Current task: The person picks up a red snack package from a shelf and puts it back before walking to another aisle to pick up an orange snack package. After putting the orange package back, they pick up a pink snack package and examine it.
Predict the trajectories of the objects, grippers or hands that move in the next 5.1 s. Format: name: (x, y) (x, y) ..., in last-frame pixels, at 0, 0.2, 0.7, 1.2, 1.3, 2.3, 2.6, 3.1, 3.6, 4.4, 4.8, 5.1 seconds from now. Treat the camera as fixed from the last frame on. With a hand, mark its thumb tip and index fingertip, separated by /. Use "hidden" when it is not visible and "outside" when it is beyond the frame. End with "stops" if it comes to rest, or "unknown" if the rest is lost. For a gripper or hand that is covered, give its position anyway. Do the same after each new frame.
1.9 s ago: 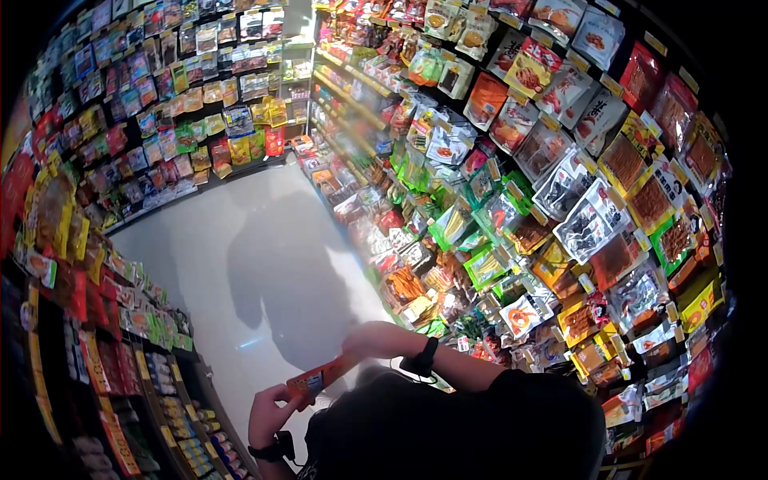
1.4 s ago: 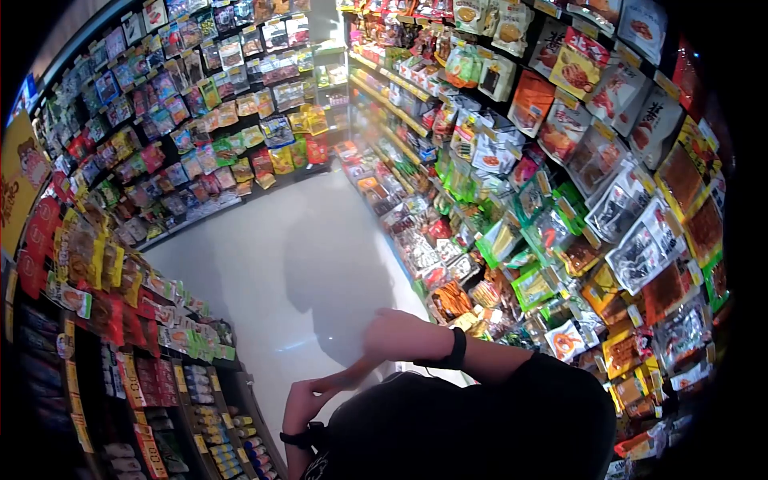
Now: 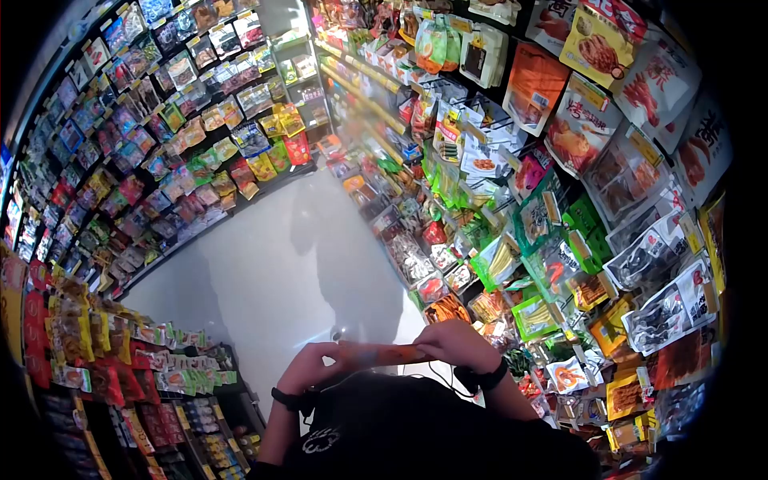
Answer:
orange snack pouch: (382, 355) (384, 345) (355, 306) (312, 263) (309, 254) (384, 157) (417, 134) (487, 130) (505, 108) (521, 111) (530, 92) (530, 92)
left hand: (344, 361)/(350, 352) (353, 352)/(356, 345) (326, 310)/(331, 303) (291, 268)/(295, 265) (289, 257)/(292, 254) (353, 196)/(356, 200) (378, 167)/(378, 173) (435, 144)/(439, 147) (453, 114)/(460, 119) (462, 116)/(471, 118) (445, 133)/(447, 133) (409, 118)/(407, 123)
right hand: (423, 347)/(419, 343) (426, 340)/(423, 337) (394, 306)/(395, 304) (347, 263)/(348, 262) (345, 257)/(345, 255) (412, 186)/(410, 183) (429, 169)/(443, 156) (483, 159)/(508, 144) (497, 130)/(522, 124) (504, 135)/(533, 134) (474, 131)/(479, 130) (446, 102)/(437, 108)

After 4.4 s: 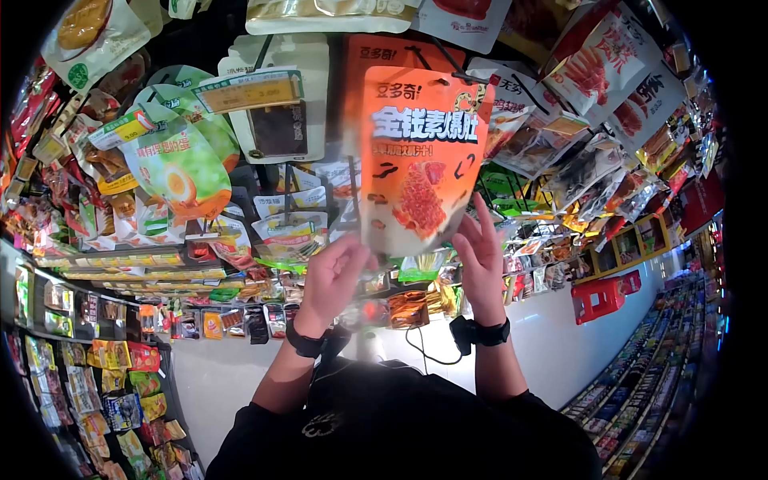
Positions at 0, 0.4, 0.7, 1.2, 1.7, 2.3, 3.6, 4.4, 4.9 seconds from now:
orange snack pouch: (420, 162) (403, 103) stops
left hand: (364, 251)/(366, 236) (364, 291)/(364, 288) (371, 368)/(361, 366) (397, 392)/(392, 385) (387, 397)/(389, 389) outside/(452, 478) (549, 443)/(557, 442) (596, 433)/(594, 432) (605, 442)/(603, 439)
right hand: (456, 235)/(476, 195) (422, 270)/(412, 253) (382, 296)/(352, 299) (391, 337)/(359, 330) (398, 419)/(393, 397) outside (531, 455)/(555, 441) (573, 447)/(594, 435) (590, 456)/(604, 444)

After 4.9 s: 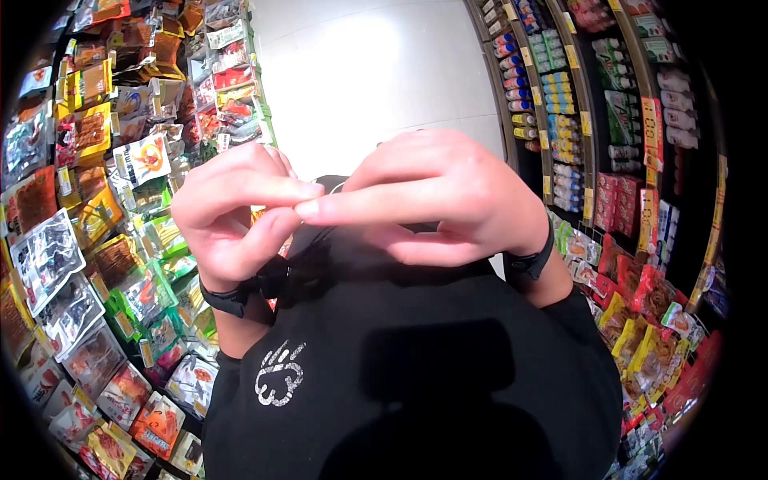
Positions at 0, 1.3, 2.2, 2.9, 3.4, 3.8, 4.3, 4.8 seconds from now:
left hand: (296, 215)/(304, 181) (112, 9)/(125, 1) outside unknown
right hand: (384, 225)/(316, 210) outside outside unknown

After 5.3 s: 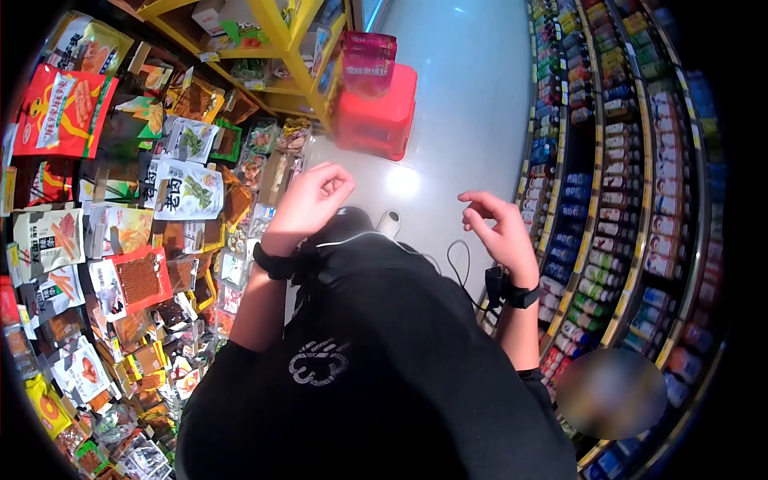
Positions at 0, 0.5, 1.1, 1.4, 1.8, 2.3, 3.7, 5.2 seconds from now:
pink snack pouch: (366, 79) (366, 79) (364, 84) (375, 95) (396, 119) (424, 188) (377, 429) outside
left hand: (353, 185)/(350, 186) (345, 99)/(344, 93) (350, 69)/(343, 62) (354, 87)/(351, 85) (380, 103)/(375, 101) (419, 195)/(413, 196) (380, 471)/(374, 472) outside
right hand: (467, 210)/(461, 197) (423, 100)/(418, 87) (384, 74)/(384, 61) (394, 91)/(393, 84) (426, 111)/(423, 107) (457, 172)/(450, 170) (388, 446)/(367, 456) outside

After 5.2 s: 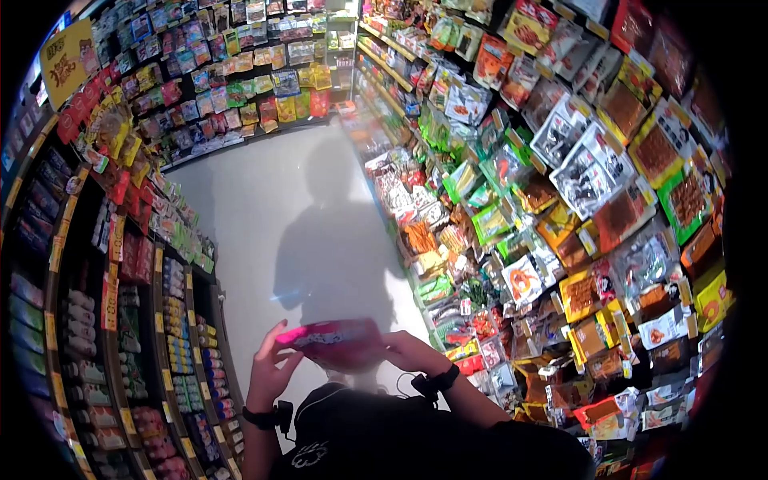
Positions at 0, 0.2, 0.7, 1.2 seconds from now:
pink snack pouch: (337, 343) (314, 274) (319, 231) (359, 198)
left hand: (302, 350)/(294, 326) (288, 320)/(286, 301) (284, 241)/(290, 244) (330, 200)/(334, 206)
right hand: (375, 347)/(365, 344) (346, 296)/(340, 292) (348, 237)/(340, 243) (383, 194)/(374, 206)

